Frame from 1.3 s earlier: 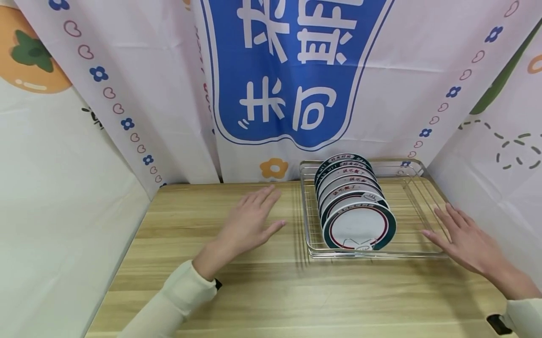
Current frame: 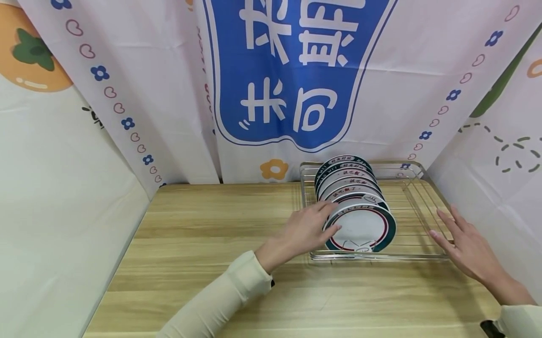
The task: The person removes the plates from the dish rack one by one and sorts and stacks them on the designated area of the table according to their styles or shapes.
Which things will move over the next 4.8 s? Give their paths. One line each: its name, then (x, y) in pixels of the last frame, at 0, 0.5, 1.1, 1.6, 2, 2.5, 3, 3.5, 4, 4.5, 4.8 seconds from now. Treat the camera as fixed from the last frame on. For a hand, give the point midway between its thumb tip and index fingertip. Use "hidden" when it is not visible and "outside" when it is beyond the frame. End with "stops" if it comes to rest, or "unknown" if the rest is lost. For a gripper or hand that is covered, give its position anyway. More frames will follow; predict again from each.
green-rimmed white plate: (360, 229) (360, 229) (360, 230) (359, 229) (357, 222) (345, 195) (292, 173) (263, 180) (262, 195) (263, 201) (264, 200)
left hand: (332, 214) (335, 216) (333, 219) (331, 221) (327, 215) (309, 194) (260, 174) (236, 180) (238, 196) (239, 202) (240, 202)

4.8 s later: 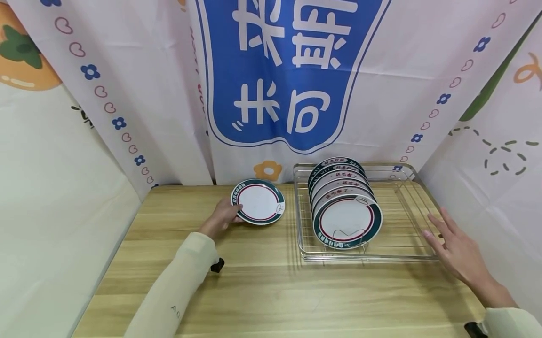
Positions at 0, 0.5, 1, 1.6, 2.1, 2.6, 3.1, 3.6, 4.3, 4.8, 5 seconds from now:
left hand: (233, 204) (233, 206) (233, 212) (221, 205) (228, 183) (273, 185) (311, 203) (324, 205) (326, 208) stops

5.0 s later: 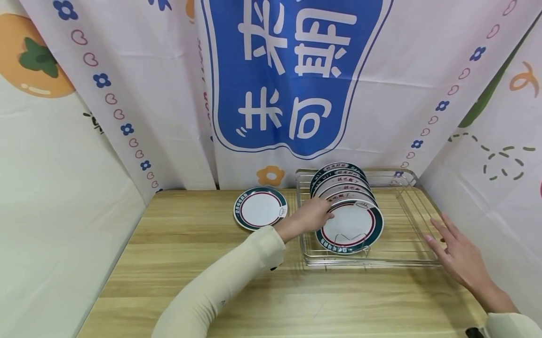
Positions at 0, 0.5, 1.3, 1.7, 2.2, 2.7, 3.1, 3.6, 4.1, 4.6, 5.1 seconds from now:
green-rimmed white plate: (350, 226) (349, 224) (347, 207) (339, 194) (307, 180) (270, 172) (258, 190) (256, 200) (255, 203) (256, 206) (259, 207)
left hand: (327, 214) (325, 214) (317, 203) (307, 191) (277, 179) (244, 175) (234, 191) (232, 202) (231, 207) (231, 212) (232, 212)

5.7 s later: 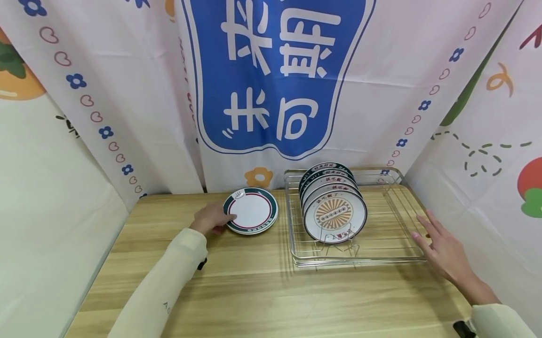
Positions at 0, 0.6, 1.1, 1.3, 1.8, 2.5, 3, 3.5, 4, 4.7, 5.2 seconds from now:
orange sunburst plate: (335, 216) (335, 216) (335, 216) (335, 216) (335, 216) (335, 216) (334, 217) (335, 217) (333, 213) (327, 196) (301, 183)
left hand: (223, 216) (225, 206) (259, 189) (275, 187) (306, 196) (318, 200) (317, 202) (318, 203) (315, 203) (306, 188) (281, 175)

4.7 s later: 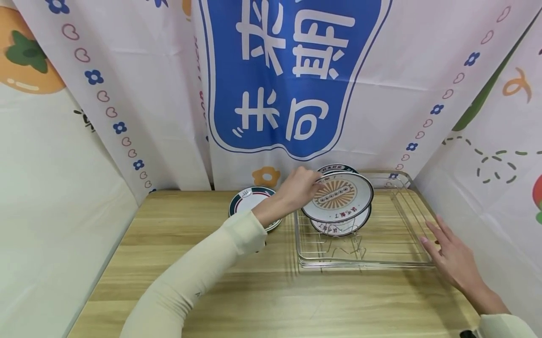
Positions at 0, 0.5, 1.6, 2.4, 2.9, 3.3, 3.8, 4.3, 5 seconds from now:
orange sunburst plate: (337, 197) (313, 183) (184, 169) (174, 195) (171, 206) (172, 208) stops
left hand: (315, 188) (290, 175) (158, 175) (149, 204) (148, 215) unknown

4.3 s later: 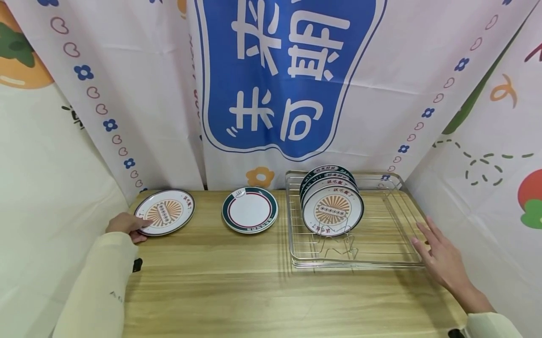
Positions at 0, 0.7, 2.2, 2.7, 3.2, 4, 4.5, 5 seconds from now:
orange sunburst plate: (333, 210) (333, 210) (333, 210) (333, 210) (333, 210) (332, 210) (333, 204) (332, 196)
left hand: (139, 226) (128, 213) (282, 180) (310, 194) (315, 199) (312, 200) (312, 196) (309, 190)

